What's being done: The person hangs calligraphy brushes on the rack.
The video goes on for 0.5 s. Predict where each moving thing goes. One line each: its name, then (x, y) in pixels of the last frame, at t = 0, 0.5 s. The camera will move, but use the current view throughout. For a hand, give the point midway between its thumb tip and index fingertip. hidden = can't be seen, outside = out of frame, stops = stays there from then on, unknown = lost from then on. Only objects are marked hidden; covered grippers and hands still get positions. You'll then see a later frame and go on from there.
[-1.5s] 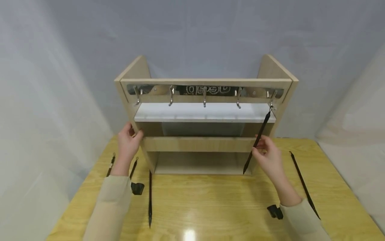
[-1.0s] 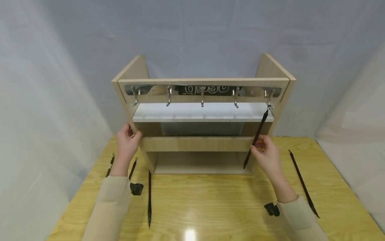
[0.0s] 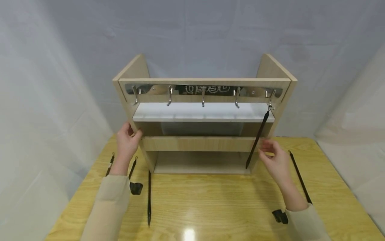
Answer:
right hand: (253, 145) (266, 153)

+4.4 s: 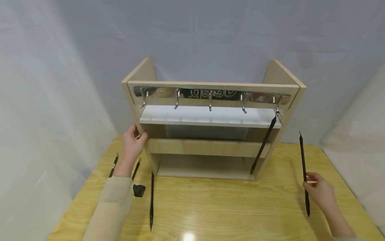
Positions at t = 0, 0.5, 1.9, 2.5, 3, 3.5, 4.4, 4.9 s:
black calligraphy brush: (305, 175) (301, 166) (268, 156) (251, 153) (248, 152) (248, 152) (244, 151) (239, 145)
right hand: (297, 176) (291, 172) (259, 170) (244, 164) (242, 163) (241, 163) (237, 160) (231, 155)

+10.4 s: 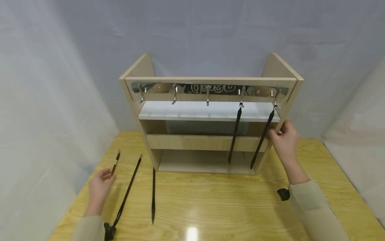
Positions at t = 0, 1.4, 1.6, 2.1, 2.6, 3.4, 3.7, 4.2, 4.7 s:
brown calligraphy brush with white band: (112, 174) (111, 182) (111, 181) (107, 169) (114, 154) (138, 150) (151, 151) (175, 151) (195, 149)
left hand: (110, 170) (107, 181) (106, 181) (105, 168) (112, 157) (139, 157) (150, 157) (173, 157) (191, 157)

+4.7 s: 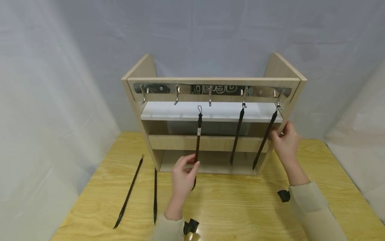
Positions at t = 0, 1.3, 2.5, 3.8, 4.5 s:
brown calligraphy brush with white band: (197, 150) (207, 148) (209, 140) stops
left hand: (193, 158) (203, 155) (205, 148) (200, 149) (179, 157)

